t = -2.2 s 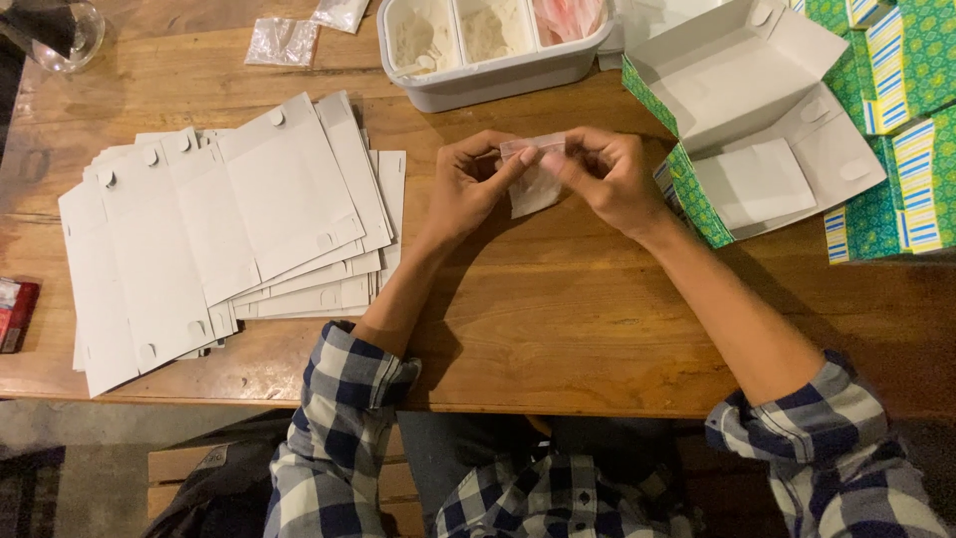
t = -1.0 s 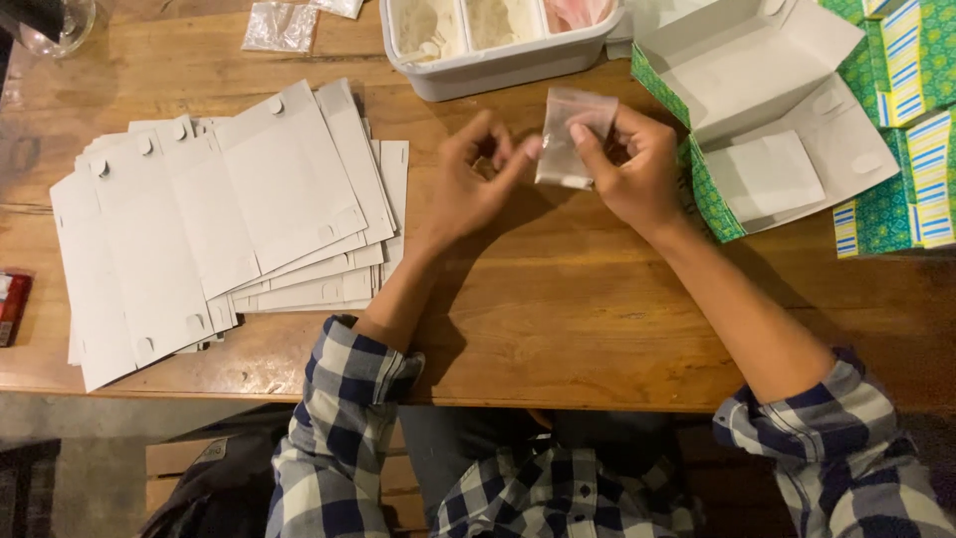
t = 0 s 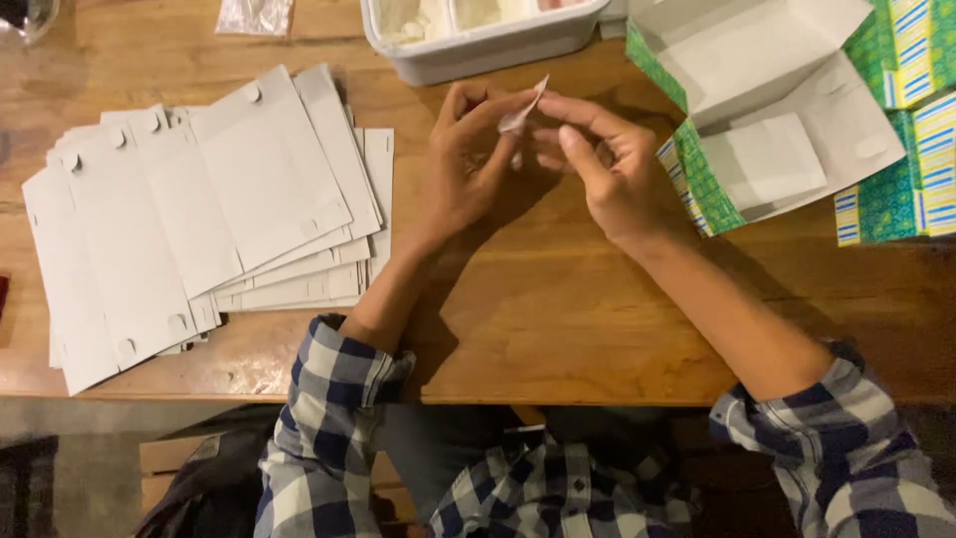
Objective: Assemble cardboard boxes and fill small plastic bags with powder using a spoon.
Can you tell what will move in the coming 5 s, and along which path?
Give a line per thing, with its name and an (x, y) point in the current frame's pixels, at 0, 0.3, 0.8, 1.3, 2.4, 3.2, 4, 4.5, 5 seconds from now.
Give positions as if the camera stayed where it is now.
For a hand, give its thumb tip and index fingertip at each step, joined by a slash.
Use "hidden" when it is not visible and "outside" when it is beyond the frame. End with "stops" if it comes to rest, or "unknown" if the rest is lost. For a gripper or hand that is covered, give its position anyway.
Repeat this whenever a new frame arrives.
small clear zip bag of powder: (521, 120) (535, 138) (551, 160) (534, 136) (563, 116) (630, 150) (700, 159) (670, 166) (623, 216)
green patterned cardboard box: (765, 117) (765, 117) (765, 117) (765, 117) (765, 117) (765, 117) (719, 131) (669, 151) (670, 151)
left hand: (521, 123)/(533, 94) (534, 132)/(528, 113) (542, 129)/(541, 118) (508, 108)/(510, 105) (555, 169)/(542, 150) (603, 194)/(593, 184) (642, 267)/(630, 97) (585, 274)/(567, 108) (575, 272)/(567, 106)
right hand: (562, 132)/(536, 104) (556, 136)/(555, 118) (550, 119)/(551, 123) (542, 132)/(542, 125) (566, 111)/(569, 105) (669, 144)/(669, 141) (707, 173)/(694, 165) (707, 127)/(721, 146) (615, 232)/(656, 253)

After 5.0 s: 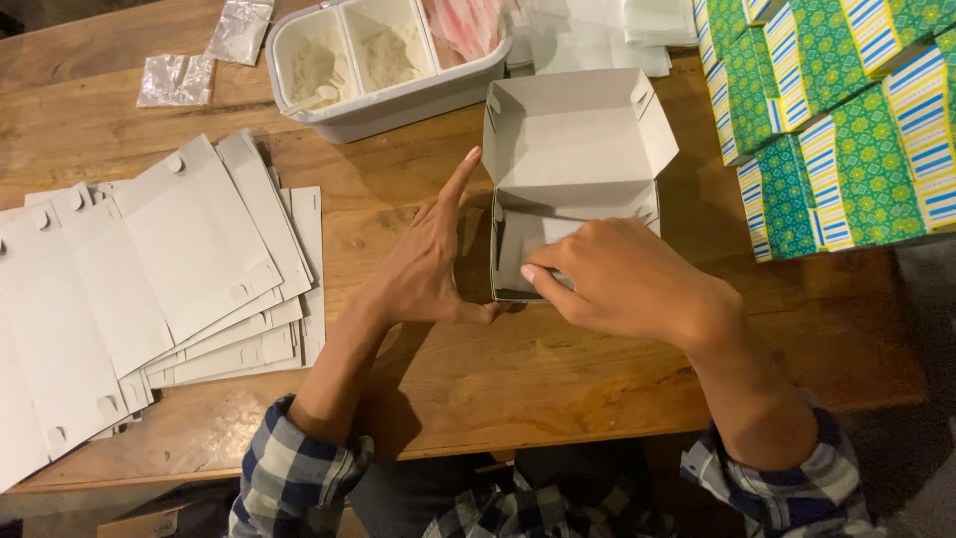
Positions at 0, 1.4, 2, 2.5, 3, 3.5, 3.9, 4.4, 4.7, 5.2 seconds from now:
small clear zip bag of powder: (538, 257) (535, 260) (516, 258) (516, 258) (516, 258) (516, 258) hidden hidden hidden hidden
green patterned cardboard box: (575, 190) (576, 196) (531, 202) (540, 187) (533, 135) (504, 137) (485, 142) (476, 140) (469, 143) (437, 158)
left hand: (504, 314)/(468, 157) (505, 318)/(472, 160) (435, 303)/(443, 176) (433, 287)/(454, 199) (487, 236)/(327, 159) (526, 257)/(365, 169) (501, 259)/(345, 176) (505, 262)/(390, 165) (496, 260)/(375, 168) (480, 249)/(359, 162)
right hand: (533, 273)/(576, 289) (549, 276)/(538, 245) (634, 97)/(665, 67) (646, 116)/(645, 54) (650, 82)/(674, 5) (605, 115)/(644, 29) (578, 139)/(602, 48) (570, 162)/(574, 111) (569, 168)/(568, 105) (526, 196)/(514, 129)

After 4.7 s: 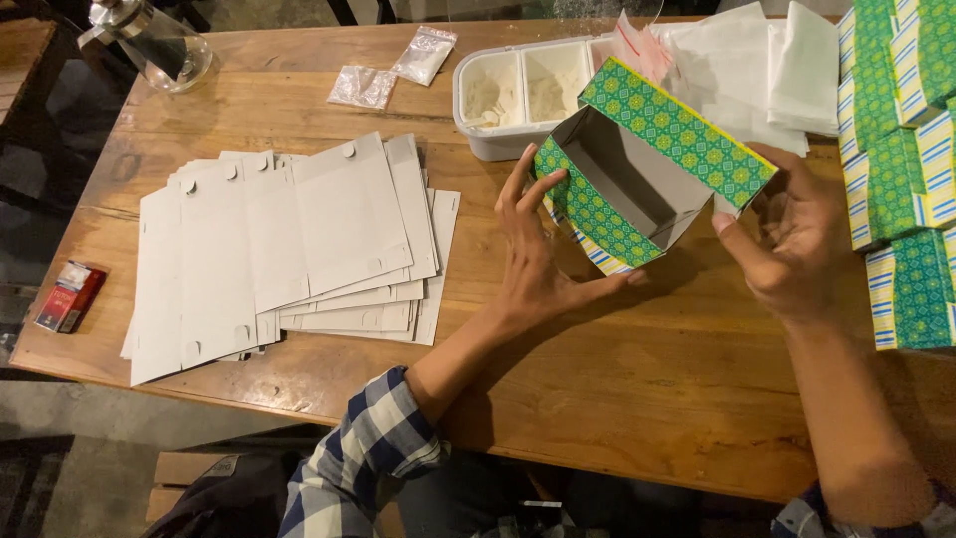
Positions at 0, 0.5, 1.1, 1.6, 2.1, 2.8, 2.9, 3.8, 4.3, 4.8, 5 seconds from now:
green patterned cardboard box: (639, 172) (616, 177) (624, 180) (611, 187) (622, 195) (649, 236) (643, 235) outside outside stops
left hand: (639, 277)/(562, 175) (628, 263)/(556, 166) (630, 273)/(568, 161) (622, 263)/(560, 162) (611, 258)/(534, 171) (624, 271)/(629, 192) (624, 290)/(625, 180) (915, 112)/outside outside outside outside
right hand: (717, 213)/(730, 159) (680, 227)/(691, 166) (691, 225)/(681, 162) (675, 248)/(660, 181) (693, 251)/(663, 188) (622, 265)/(646, 182) (621, 272)/(642, 188) (743, 164)/(721, 166) (758, 171)/(746, 193) (756, 192)/(755, 207) (717, 188)/(700, 180)

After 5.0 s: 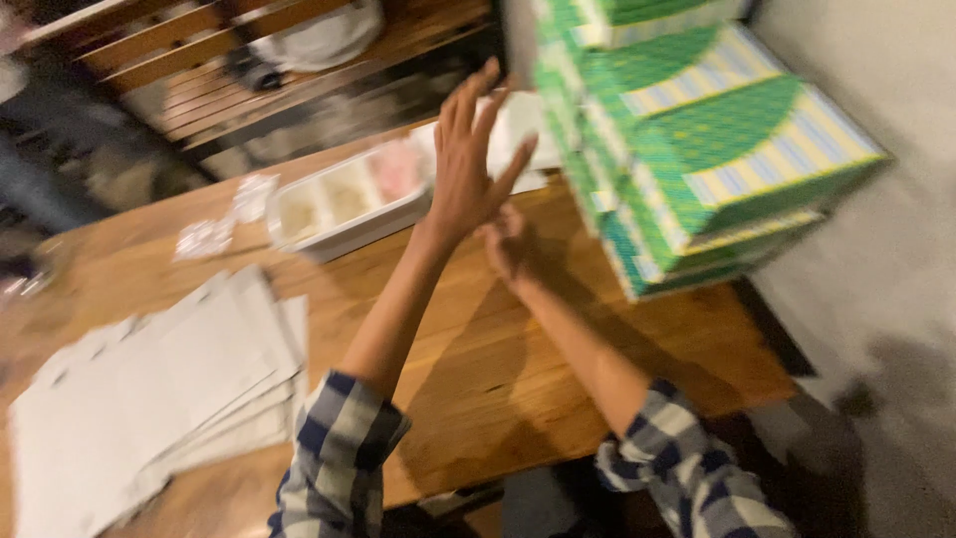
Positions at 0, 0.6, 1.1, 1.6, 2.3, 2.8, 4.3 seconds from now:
flat cardboard box blank: (142, 403) (142, 403) (142, 403) (142, 403) (139, 422) (206, 428) (465, 385)
left hand: (534, 137)/(513, 91) (294, 402)/(250, 377) (258, 403)/(256, 393) (278, 396)/(261, 377) (232, 408)/(240, 409) (288, 441)/(284, 436) (468, 446)/(427, 378)
right hand: (487, 228)/(477, 225) (486, 216)/(484, 209) (484, 219)/(480, 212) (483, 219)/(480, 214) (479, 220)/(474, 217) (474, 238)/(467, 233) (450, 412)/(447, 365)

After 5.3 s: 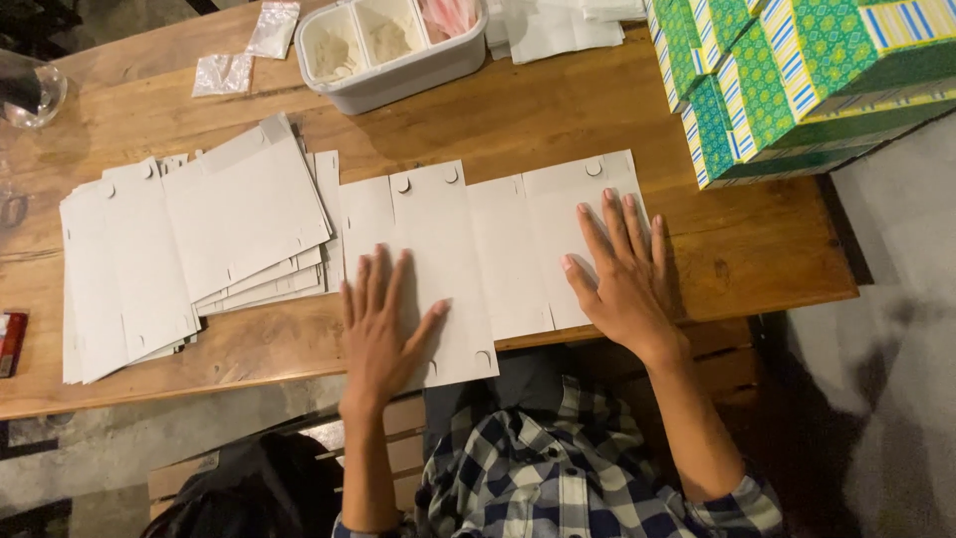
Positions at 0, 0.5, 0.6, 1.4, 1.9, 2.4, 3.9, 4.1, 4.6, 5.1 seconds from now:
left hand: (449, 303)/(410, 251) (448, 302)/(409, 254) (495, 306)/(459, 247) (463, 282)/(427, 232) (460, 285)/(428, 235) (465, 282)/(433, 236) (507, 298)/(478, 250) stops
right hand: (564, 259)/(580, 208) (571, 254)/(580, 207) (576, 252)/(578, 206) (591, 256)/(595, 221) (512, 300)/(506, 258) (589, 260)/(609, 213) (511, 299)/(512, 253) (530, 296)/(529, 255) (629, 260)/(646, 224) (640, 273)/(629, 236)

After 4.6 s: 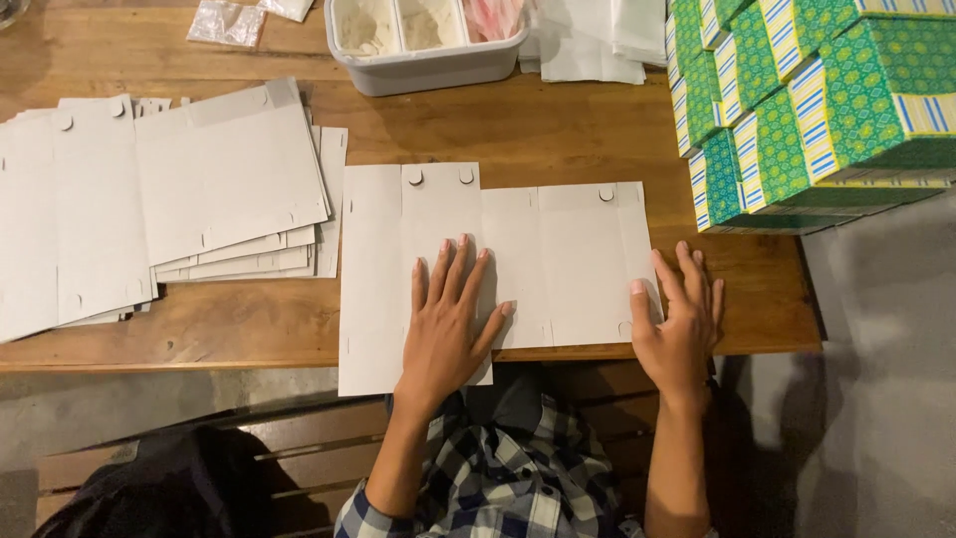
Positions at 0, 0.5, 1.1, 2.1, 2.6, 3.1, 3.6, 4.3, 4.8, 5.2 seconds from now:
flat cardboard box blank: (490, 272) (491, 275) (490, 273) (496, 254) (497, 253) (489, 252) stops
left hand: (513, 306)/(489, 253) (514, 307)/(490, 254) (517, 310)/(494, 251) (614, 308)/(626, 258) (612, 306)/(618, 253) stops
right hand: (635, 286)/(654, 254) (652, 300)/(643, 263) (636, 296)/(621, 283) (630, 305)/(628, 290) (620, 316)/(642, 294) (630, 239)/(646, 235) (627, 258)/(645, 263) (618, 327)/(638, 324) (624, 260)/(646, 254) (628, 231)/(647, 232)

